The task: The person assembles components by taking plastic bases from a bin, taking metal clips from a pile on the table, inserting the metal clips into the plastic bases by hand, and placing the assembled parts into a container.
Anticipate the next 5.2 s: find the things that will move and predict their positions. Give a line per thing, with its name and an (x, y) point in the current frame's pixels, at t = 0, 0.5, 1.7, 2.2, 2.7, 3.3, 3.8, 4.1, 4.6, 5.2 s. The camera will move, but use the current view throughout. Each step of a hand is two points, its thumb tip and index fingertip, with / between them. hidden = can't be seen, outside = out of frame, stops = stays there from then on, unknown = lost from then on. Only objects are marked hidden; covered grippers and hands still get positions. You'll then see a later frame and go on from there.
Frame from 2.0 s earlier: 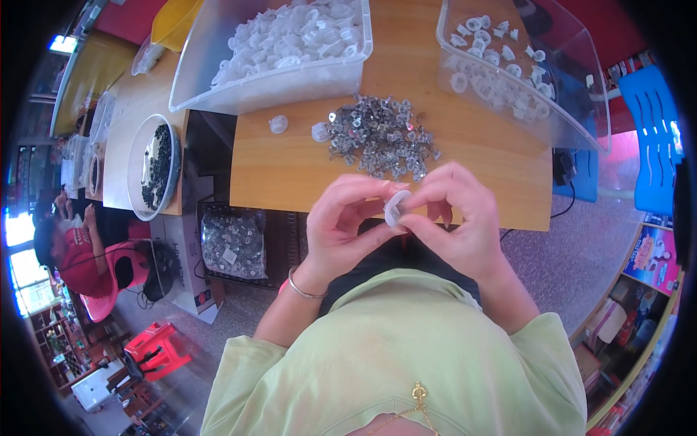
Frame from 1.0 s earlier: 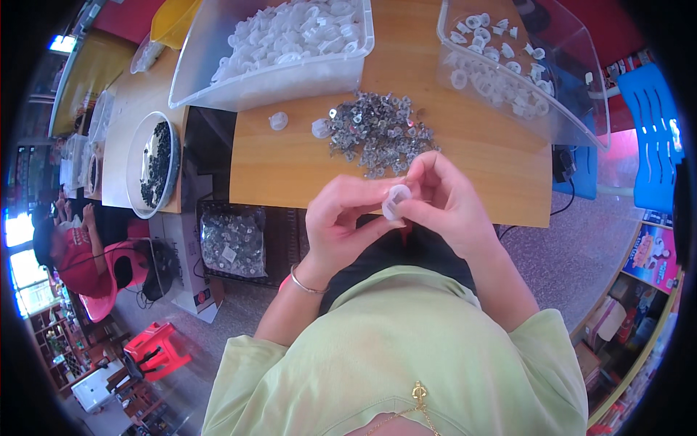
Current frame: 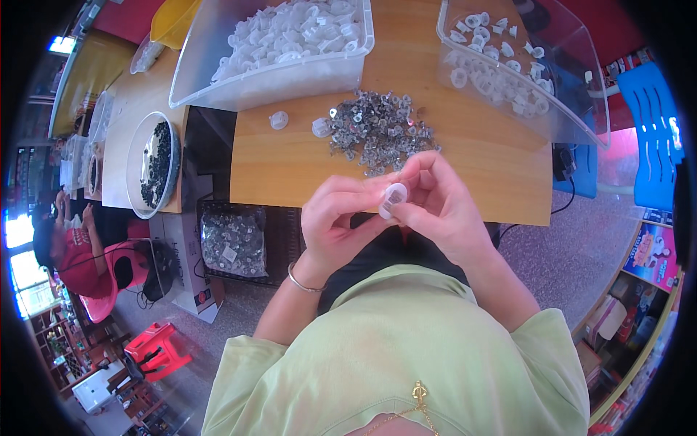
white round plastic base: (393, 199) (394, 193) (387, 184) (391, 187) (392, 182) (557, 67) hidden hidden hidden hidden
left hand: (398, 221)/(384, 194) (389, 207)/(390, 185) (380, 188)/(385, 165) (390, 189)/(387, 177) (388, 185)/(389, 172) (282, 126)/(294, 119) (305, 46)/(309, 30) (308, 53)/(308, 40) (315, 50)/(305, 43) (317, 35)/(312, 31)
right hand: (401, 203)/(406, 173) (410, 195)/(415, 181) (401, 187)/(407, 172) (405, 189)/(406, 176) (409, 182)/(409, 172) (571, 73)/(572, 67) (400, 151)/(390, 122) (407, 154)/(400, 133) (418, 143)/(419, 127) (433, 133)/(433, 117)

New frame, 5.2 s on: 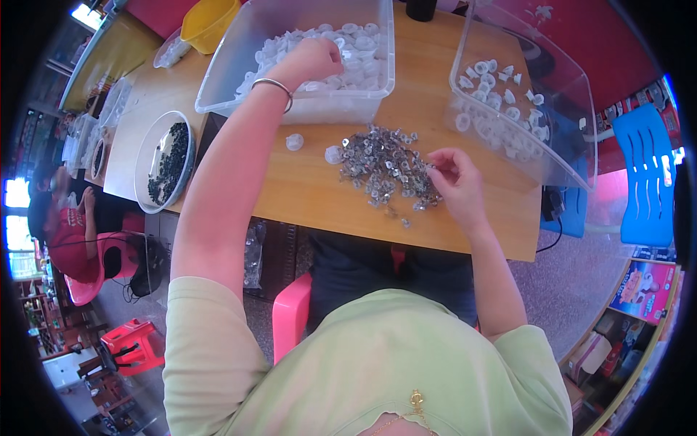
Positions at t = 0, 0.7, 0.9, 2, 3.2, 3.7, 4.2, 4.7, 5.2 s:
white round plastic base: hidden (312, 91) (367, 173) (393, 202) (397, 205) (396, 209) stops
small metal clip: hidden hidden (429, 167) (412, 197) (406, 206) (401, 214) (403, 213) (406, 212) hidden
left hand: (341, 66)/(337, 61) (282, 78)/(322, 71) (337, 148)/(374, 146) (378, 200)/(399, 175) (385, 209)/(390, 182) (393, 227)/(394, 189) (396, 231)/(398, 196) (397, 230)/(401, 200) (390, 221)/(394, 210)
right hand: (434, 169)/(436, 155) (443, 165)/(439, 155) (438, 170)/(434, 158) (422, 202)/(424, 193) (414, 208)/(419, 201) (408, 217)/(416, 210) (411, 216)/(418, 210) (411, 217)/(420, 208) (408, 218)/(415, 207)

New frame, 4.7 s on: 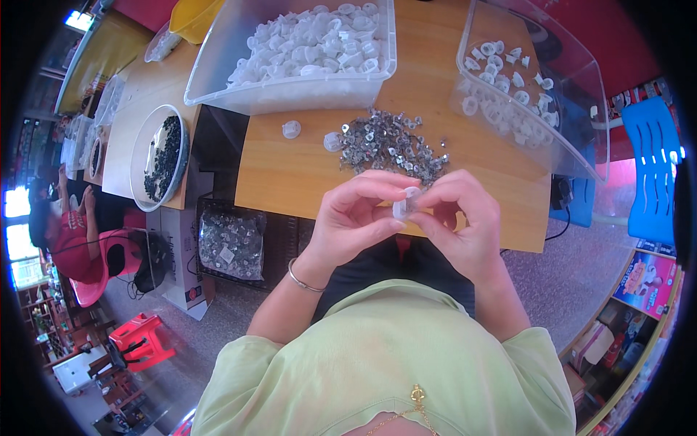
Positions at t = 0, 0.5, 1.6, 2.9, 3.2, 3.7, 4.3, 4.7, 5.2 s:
white round plastic base: (404, 204) (404, 204) (397, 206) (394, 191) (393, 191) (397, 192) (404, 190) stops
small metal clip: (411, 206) hidden (401, 202) (395, 190) (395, 190) (398, 192) (405, 190) (406, 191) hidden
left hand: (400, 226)/(405, 194) (393, 217)/(398, 205) (397, 225)/(403, 190) (382, 208)/(388, 176) (377, 200)/(388, 171) (381, 196)/(391, 173) (387, 196)/(400, 174) (390, 199)/(403, 177) (396, 202)/(407, 182)
right hand: (416, 211)/(426, 202) (412, 212)/(420, 201) (412, 207)/(418, 200) (419, 205)/(422, 194) (436, 194)/(426, 186) (445, 187)/(433, 188) (427, 193)/(433, 174) (417, 198)/(420, 179) (425, 194)/(424, 181)

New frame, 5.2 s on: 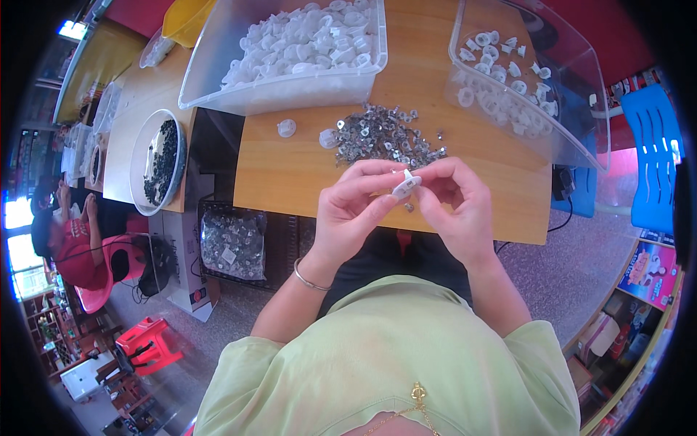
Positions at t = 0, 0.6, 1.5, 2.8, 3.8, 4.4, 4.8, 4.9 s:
left hand: (394, 196)/(405, 175) (395, 198)/(405, 180) (408, 183)/(415, 168) outside/(296, 372) (312, 37)/(307, 21) (326, 71)/(323, 61) (314, 43)/(307, 38) (307, 36)/(297, 30)
right hand: (423, 187)/(422, 174) (417, 189)/(424, 183) (425, 174)/(432, 172) (543, 80)/(547, 81) (407, 167)/(402, 148) (415, 162)/(408, 152) (421, 149)/(421, 143) (421, 146)/(423, 141)

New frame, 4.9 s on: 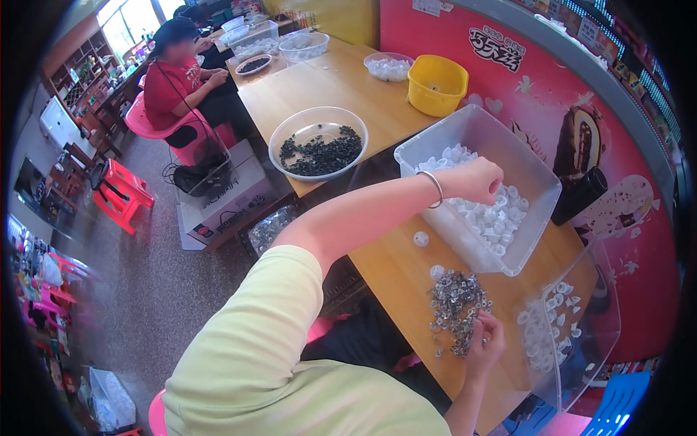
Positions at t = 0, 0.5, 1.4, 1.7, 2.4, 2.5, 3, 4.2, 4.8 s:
white round plastic base: hidden (504, 189) (521, 274) (511, 288) (490, 281) (491, 282) (483, 275) (490, 287) (491, 285)
small metal clip: hidden hidden hidden hidden (509, 297) (512, 298) hidden (497, 290) (494, 291)
left hand: (492, 199)/(491, 189) (513, 200)/(513, 183) (530, 276)/(532, 266) (512, 296)/(522, 270) (487, 285)/(502, 263) (486, 287)/(502, 264) (479, 277)/(495, 261) (483, 287)/(499, 265) (482, 286)/(496, 269)
right hand: (479, 320)/(483, 318) (480, 319)/(483, 315) (489, 304)/(494, 299) (485, 310)/(490, 300) (511, 301)/(515, 297) (514, 301)/(518, 299) (494, 294)/(502, 289) (499, 297)/(507, 295) (495, 298)/(504, 296)

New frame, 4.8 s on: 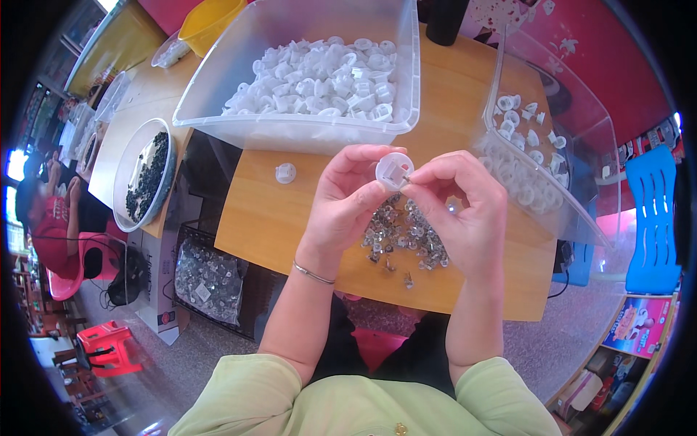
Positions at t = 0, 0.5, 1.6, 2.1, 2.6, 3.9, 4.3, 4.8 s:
white round plastic base: (394, 172) (397, 174) (399, 176) (401, 176) (398, 177) (400, 176) (402, 180) (409, 181)
left hand: (382, 184)/(385, 146) (385, 178)/(393, 145) (384, 179)/(384, 158) (396, 194)/(393, 157) (394, 195)/(389, 160) (398, 200)/(390, 166) (400, 204)/(390, 173) (409, 207)/(399, 178)

